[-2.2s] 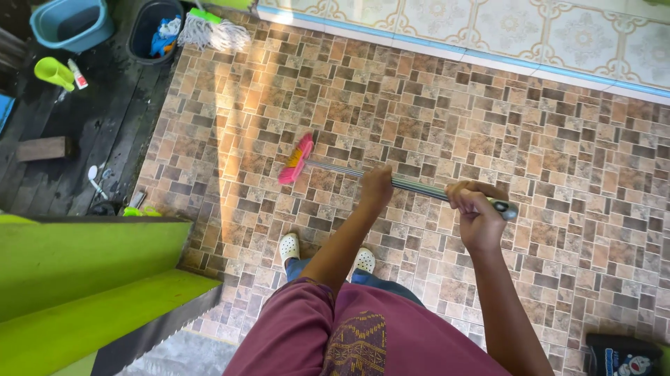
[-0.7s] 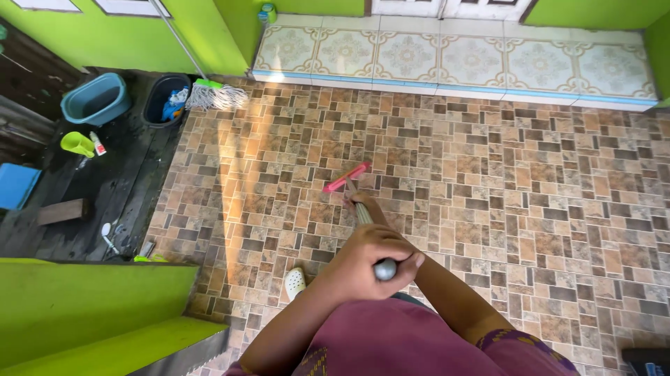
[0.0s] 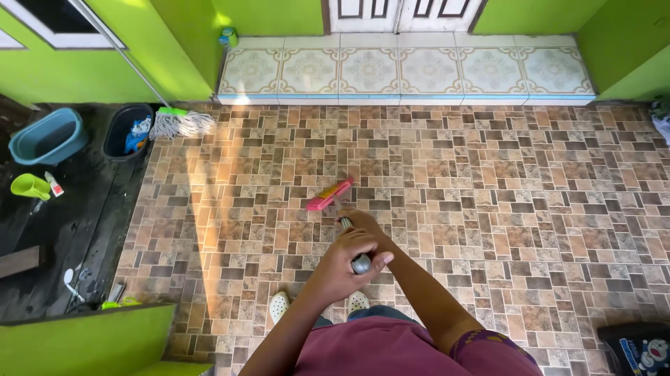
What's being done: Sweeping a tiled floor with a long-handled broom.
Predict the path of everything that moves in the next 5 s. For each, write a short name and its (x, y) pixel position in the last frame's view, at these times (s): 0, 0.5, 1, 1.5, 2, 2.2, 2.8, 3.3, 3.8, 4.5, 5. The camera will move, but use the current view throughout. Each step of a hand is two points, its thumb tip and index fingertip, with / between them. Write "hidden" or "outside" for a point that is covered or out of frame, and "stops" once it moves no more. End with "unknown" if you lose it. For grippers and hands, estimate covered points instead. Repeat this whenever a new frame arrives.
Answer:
long-handled broom with pink head: (344, 222) (321, 219) (309, 231) (352, 208) (440, 180) (441, 175) (432, 162) (457, 164) (427, 180) (473, 168) (446, 177)
left hand: (394, 261)/(367, 265) (378, 246)/(359, 257) (367, 238)/(364, 236) (412, 208)/(405, 214) (504, 188)/(492, 203) (512, 187)/(498, 198) (492, 177)/(480, 182) (512, 164)/(499, 173) (499, 180)/(496, 178) (523, 158)/(515, 165) (514, 189)/(508, 190)
right hand: (343, 214)/(342, 206) (325, 230)/(318, 211) (308, 232)/(301, 218) (364, 219)/(361, 207) (411, 202)/(412, 192) (411, 189)/(411, 185) (412, 185)/(408, 184) (416, 176)/(416, 181) (408, 197)/(401, 190) (435, 184)/(442, 182) (408, 185)/(412, 184)

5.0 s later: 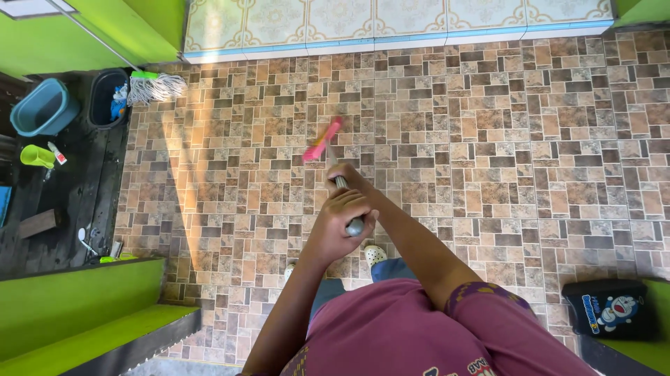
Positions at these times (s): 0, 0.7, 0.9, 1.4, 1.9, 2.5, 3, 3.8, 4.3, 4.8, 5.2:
long-handled broom with pink head: (340, 183) (361, 188) (325, 196) (337, 193) (371, 184) (344, 176) (441, 171) (510, 199) (547, 189) (548, 200) (531, 206)
left hand: (375, 214)/(365, 216) (364, 230)/(352, 243) (354, 240)/(341, 258) (354, 214)/(339, 220) (364, 207)/(357, 216) (380, 208)/(371, 207) (479, 199)/(466, 198) (644, 228)/(640, 235) (647, 211)/(636, 217) (647, 252)/(635, 263) (668, 211)/(652, 229)
right hand: (325, 181)/(330, 180) (345, 184)/(357, 191) (309, 197)/(323, 199) (328, 211)/(333, 209) (363, 188)/(377, 186) (330, 169)/(333, 172) (410, 177)/(416, 176) (452, 203)/(463, 201) (488, 200)/(502, 200) (471, 193)/(481, 200) (458, 218)/(461, 216)

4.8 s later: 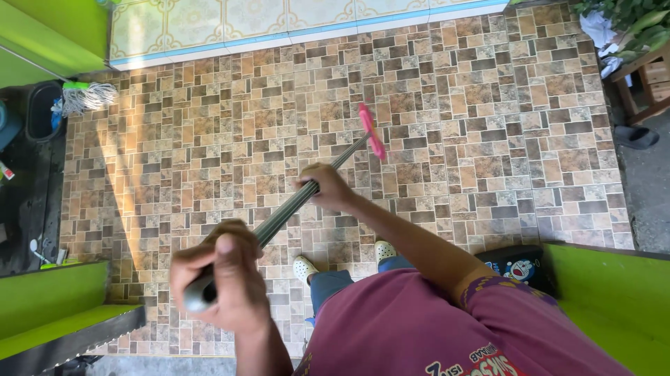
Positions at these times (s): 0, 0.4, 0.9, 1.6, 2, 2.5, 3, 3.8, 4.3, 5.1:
long-handled broom with pink head: (304, 193) (300, 200) (367, 172) (291, 136) (333, 106) (322, 76) (416, 78) (443, 75) (441, 77) (462, 42)
left hand: (225, 243)/(223, 253) (302, 203)/(293, 220) (334, 187)/(333, 198) (320, 124)/(306, 138) (305, 83)/(302, 99) (284, 17)/(280, 36) (452, 32)/(438, 44) (515, 17)/(506, 40) (488, 49)/(476, 55) outside
right hand: (296, 188)/(307, 193) (288, 212)/(292, 210) (370, 174)/(374, 175) (279, 167)/(285, 163) (341, 126)/(345, 125) (313, 113)/(317, 113) (383, 115)/(385, 110) (397, 116)/(404, 117) (406, 108)/(414, 107) (408, 90)/(416, 91)

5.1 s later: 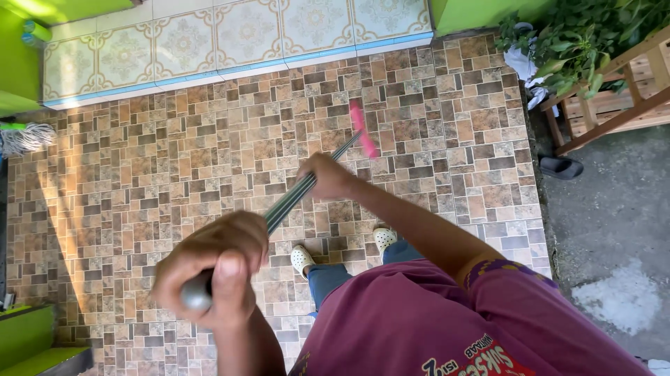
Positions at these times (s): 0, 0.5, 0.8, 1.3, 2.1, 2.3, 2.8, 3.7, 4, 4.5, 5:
long-handled broom with pink head: (304, 185) (339, 191) (353, 178) (381, 152) (254, 158) (235, 142) (321, 109) (329, 46) (370, 33) (413, 29) (358, 106)
left hand: (229, 253)/(236, 258) (331, 192)/(318, 202) (351, 178)/(336, 187) (377, 160)/(367, 167) (246, 178)/(231, 191) (247, 145)/(233, 157) (274, 98)/(273, 108) (377, 41)/(360, 39) (391, 33)/(371, 32) (402, 51)/(389, 53) (408, 117)/(392, 115)
right hand: (298, 188)/(305, 188) (330, 204)/(342, 198) (341, 191)/(356, 187) (375, 164)/(389, 160) (261, 174)/(265, 173) (240, 161)/(246, 160) (338, 120)/(342, 121) (320, 72)/(316, 63) (365, 59)/(363, 58) (413, 40)/(412, 44) (347, 118)/(344, 119)

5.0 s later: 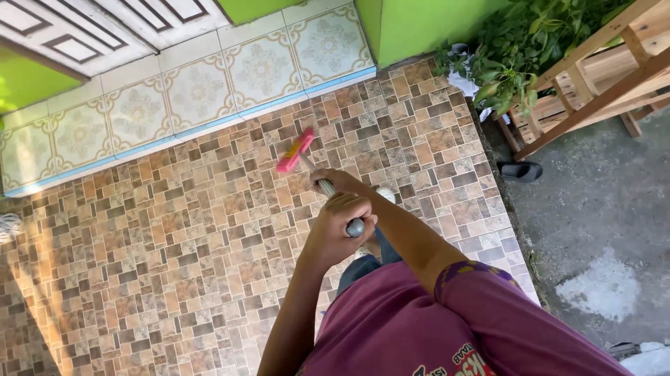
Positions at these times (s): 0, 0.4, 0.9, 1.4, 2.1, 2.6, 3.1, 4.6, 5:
long-handled broom with pink head: (325, 186) (378, 171) (464, 154) (439, 170) (475, 159) (425, 179) (465, 147) (385, 212) (453, 204)
left hand: (375, 217)/(359, 219) (402, 202)/(386, 209) (472, 185)/(469, 192) (528, 181)/(506, 193) (482, 180)/(475, 197) (530, 198)/(519, 211) (539, 188)/(536, 189) (369, 219)/(364, 234) (447, 230)/(447, 234)
right hand: (315, 184)/(312, 185) (364, 175)/(362, 164) (445, 152)/(452, 153) (396, 186)/(395, 173) (446, 169)/(448, 157) (388, 186)/(387, 186) (430, 148)/(433, 145) (376, 207)/(377, 206) (438, 195)/(441, 197)

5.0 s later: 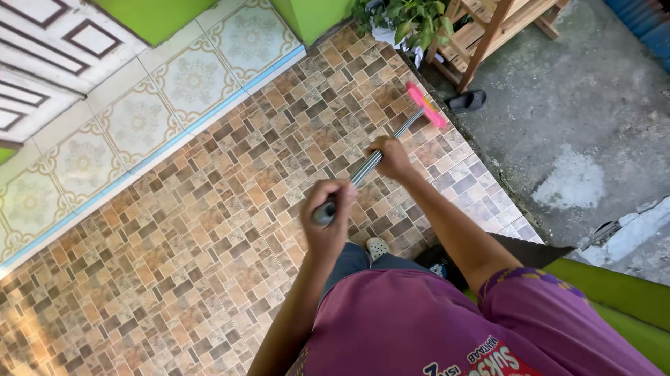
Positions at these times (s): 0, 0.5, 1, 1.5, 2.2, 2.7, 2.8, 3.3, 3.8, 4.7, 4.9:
long-handled broom with pink head: (372, 161) (334, 222) (378, 236) (324, 269) (364, 276) (393, 284) (368, 298) (319, 356) (399, 311) outside (247, 364)
left hand: (347, 188)/(349, 191) (331, 253)/(324, 269) (365, 307)/(355, 317) (289, 330)/(286, 336) (343, 369)/(334, 375) (388, 363)/(366, 372) outside outside outside outside outside
right hand: (369, 156)/(373, 158) (323, 218)/(328, 216) (374, 215)/(378, 214) (329, 250)/(326, 243) (365, 250)/(368, 249) (385, 255)/(387, 254) (356, 264)/(357, 261) (312, 304)/(316, 301) (391, 273)/(394, 272) (226, 350)/(234, 347) (272, 314)/(275, 311)

